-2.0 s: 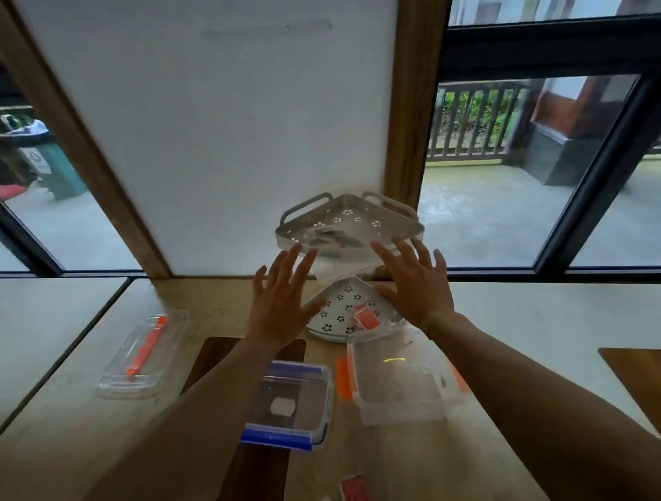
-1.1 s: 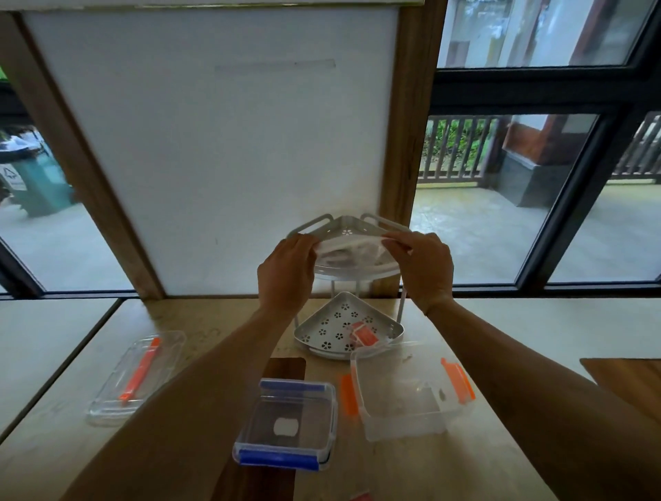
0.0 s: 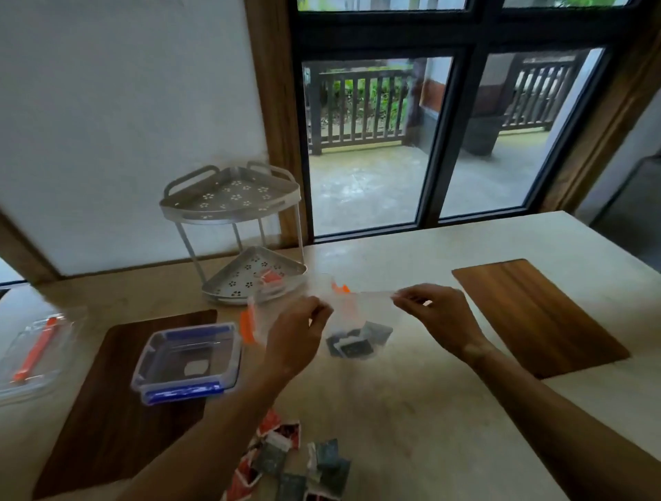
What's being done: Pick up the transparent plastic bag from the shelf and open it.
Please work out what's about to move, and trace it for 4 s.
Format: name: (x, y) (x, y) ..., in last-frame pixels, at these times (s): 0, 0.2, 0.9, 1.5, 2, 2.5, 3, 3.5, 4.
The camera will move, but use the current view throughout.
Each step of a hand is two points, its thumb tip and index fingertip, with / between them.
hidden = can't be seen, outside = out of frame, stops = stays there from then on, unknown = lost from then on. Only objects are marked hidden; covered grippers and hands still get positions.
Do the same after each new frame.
large clear zip bag: (362, 325) (389, 363) (396, 404) (387, 401) (397, 407) stops
small bunch of green packets: (357, 342) (386, 374) (394, 412) hidden hidden hidden hidden hidden hidden
left hand: (328, 308)/(327, 314) (354, 349)/(352, 358) (364, 394)/(360, 403) (374, 398)/(364, 390) (395, 404)/(394, 412) (386, 404)/(395, 412) (388, 410)/(387, 418) (392, 406)/(387, 415) (394, 410)/(394, 418)
right hand: (396, 301)/(396, 295) (423, 343)/(422, 339) (409, 388)/(403, 384) (398, 417)/(401, 409) (389, 408)/(392, 410) (390, 429)/(393, 402) (394, 419)/(400, 422) (397, 413)/(413, 427) (397, 420)/(408, 436)

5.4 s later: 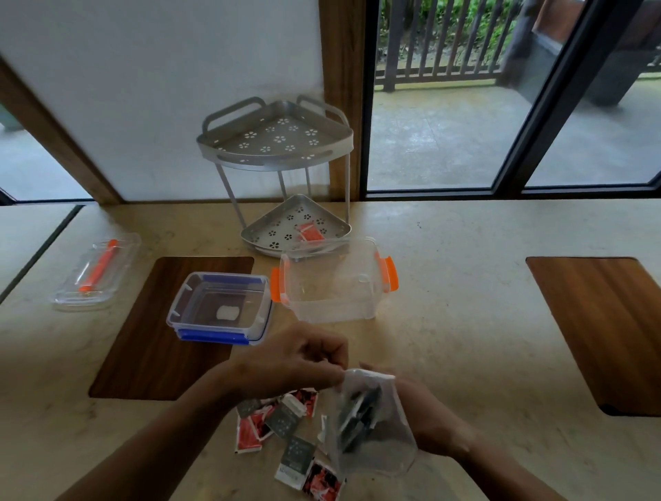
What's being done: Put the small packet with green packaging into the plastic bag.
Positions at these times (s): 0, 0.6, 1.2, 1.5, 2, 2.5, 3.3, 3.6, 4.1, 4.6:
large clear zip bag: (370, 424) (320, 319) (311, 282) (308, 282) (311, 282) (310, 281) (416, 420) (460, 452) (498, 492) (493, 484)
small bunch of green packets: (358, 418) (334, 357) (319, 316) (321, 302) (323, 285) (323, 289) (323, 296) stops
left hand: (347, 372)/(342, 379) (303, 369)/(294, 327) (303, 319)/(303, 289) (304, 294)/(304, 284) (308, 280)/(304, 278) (307, 281)/(302, 270) (372, 370)/(377, 370) (411, 403)/(411, 400) (442, 428)/(438, 426) (427, 417)/(414, 394)
right hand: (351, 422)/(337, 378) (321, 357)/(333, 328) (308, 286)/(332, 263) (314, 277)/(324, 270) (322, 274)/(322, 276) (323, 265)/(326, 264) (456, 474)/(466, 413) outside/(522, 479) outside/(551, 498) (524, 481)/(535, 444)

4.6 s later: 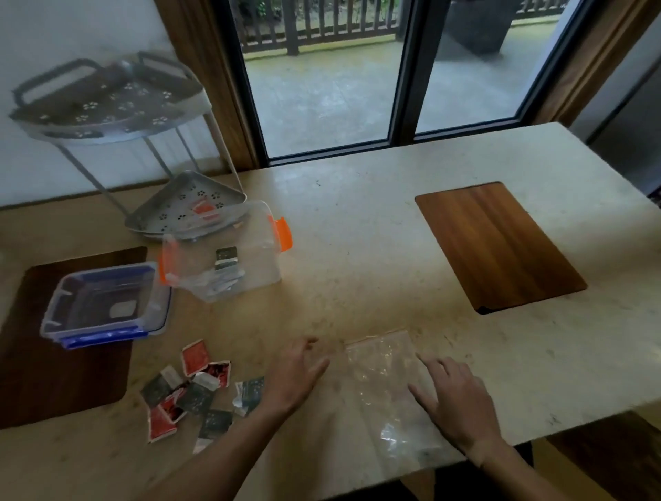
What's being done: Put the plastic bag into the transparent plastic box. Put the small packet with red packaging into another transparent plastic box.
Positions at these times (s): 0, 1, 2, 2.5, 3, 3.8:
small clear zip bag: (205, 209) (205, 209) (205, 209) (206, 215) (195, 209) (97, 268)
small stack of red packets: (205, 208) (205, 208) (205, 208) (205, 210) (195, 206) (94, 279)
left hand: (328, 356)/(317, 340) (122, 420)/(116, 389) (149, 234)/(147, 217) (198, 224)/(201, 218) (182, 206)/(185, 206) (71, 249)/(69, 245)
right hand: (409, 384)/(418, 353) (198, 412)/(214, 368) (195, 212)/(203, 196) (214, 220)/(211, 218) (196, 200)/(196, 202) (100, 256)/(97, 252)

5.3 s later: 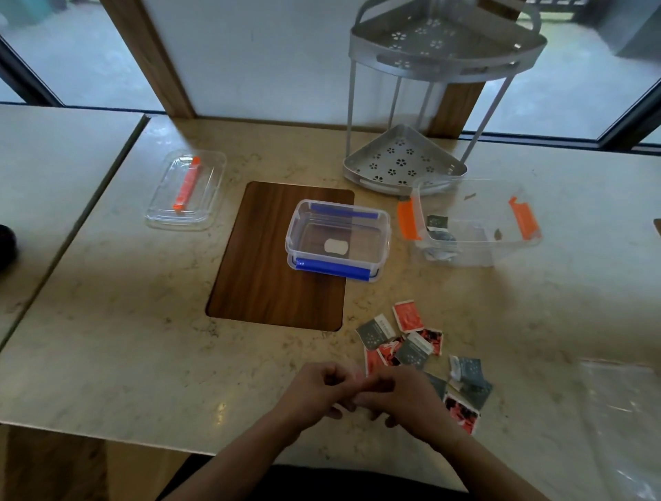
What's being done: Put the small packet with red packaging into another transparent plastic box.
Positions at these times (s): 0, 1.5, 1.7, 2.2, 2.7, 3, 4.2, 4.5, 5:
small clear zip bag: (356, 393) (354, 368) (338, 367) (334, 327) (336, 250) (328, 241) (330, 233) (336, 258) (407, 339)
small stack of red packets: hidden (354, 374) (338, 368) (333, 346) (336, 270) (327, 258) (332, 251) stops
left hand: (361, 379)/(356, 388) (344, 367)/(326, 375) (342, 368)/(327, 371) (318, 278)/(319, 300) (325, 304)/(332, 265) (316, 268)/(319, 253) (317, 240)/(315, 236) (328, 292)/(328, 276) (382, 318)/(390, 327)
right hand: (355, 398)/(358, 395) (370, 362)/(387, 375) (375, 357)/(370, 339) (341, 346)/(340, 332) (343, 265)/(339, 278) (335, 244)/(335, 274) (342, 225)/(346, 249) (353, 264)/(355, 284) (433, 372)/(446, 383)

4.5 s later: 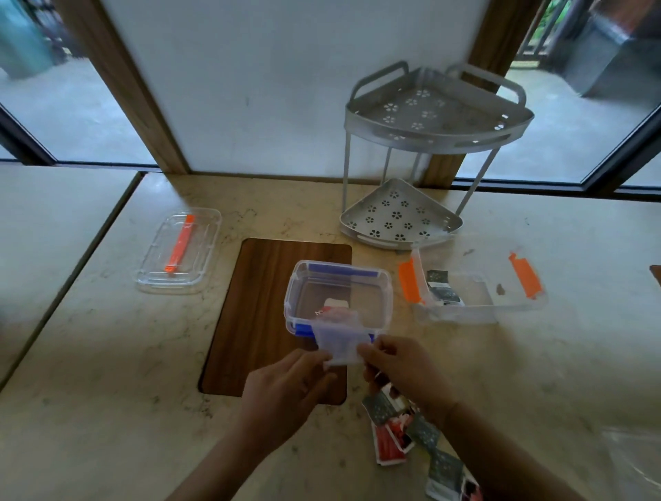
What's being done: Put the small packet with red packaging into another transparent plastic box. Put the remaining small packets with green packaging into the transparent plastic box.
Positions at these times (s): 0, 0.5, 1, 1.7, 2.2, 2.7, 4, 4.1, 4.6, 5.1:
small clear zip bag: (341, 339) (420, 427) outside outside outside outside stops
pair of green packets: (403, 418) (403, 418) (403, 418) (403, 418) (403, 418) (403, 418) (406, 411) (406, 410) (393, 407) (386, 401)
bunch of green packets: (445, 475) (445, 475) (445, 475) (445, 475) (445, 475) (469, 455) (483, 460) (482, 461) (484, 452) (491, 443)
left hand: (334, 379)/(333, 358) (392, 399)/(401, 407) (540, 479)/(545, 482) (572, 466)/(562, 462) (505, 457)/(494, 443) (429, 474)/(414, 459) (435, 423)/(424, 412) (437, 422)/(428, 413) (402, 418)/(393, 384) (399, 409)/(382, 392)
right hand: (359, 342)/(362, 363) (454, 470)/(470, 483) outside outside (562, 485)/(561, 470) (483, 466)/(474, 427) (501, 482)/(488, 444) (499, 473)/(491, 449) (490, 462)/(491, 447) (495, 449)/(492, 433)

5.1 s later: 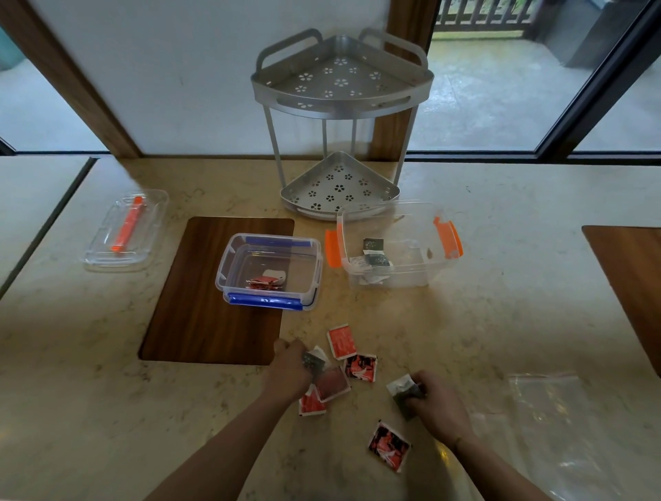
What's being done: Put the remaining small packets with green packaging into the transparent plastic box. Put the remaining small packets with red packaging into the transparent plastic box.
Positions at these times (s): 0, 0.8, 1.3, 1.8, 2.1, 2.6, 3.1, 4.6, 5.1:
pair of green packets: (314, 361) (363, 356) (393, 297) (410, 223) (401, 238) (401, 248) (407, 254) stops
bunch of green packets: (406, 393) (384, 344) (400, 295) (413, 221) (402, 238) (401, 248) (407, 254) stops
red packet: (312, 403) (312, 403) (312, 403) (312, 403) (312, 403) (312, 403) (312, 403) (312, 396) (299, 397)
left hand: (320, 365)/(308, 351) (368, 360)/(367, 345) (383, 301)/(376, 284) (406, 226)/(407, 207) (401, 232)/(395, 231) (394, 241)/(394, 244) (393, 234)/(391, 221) (320, 400)/(303, 380) (312, 398)/(295, 387)
right hand: (405, 396)/(403, 382) (384, 348)/(379, 331) (392, 306)/(390, 288) (413, 230)/(412, 213) (408, 234)/(411, 231) (409, 246)/(407, 245) (414, 240)/(414, 230) (387, 440)/(390, 426) (387, 436)/(386, 420)

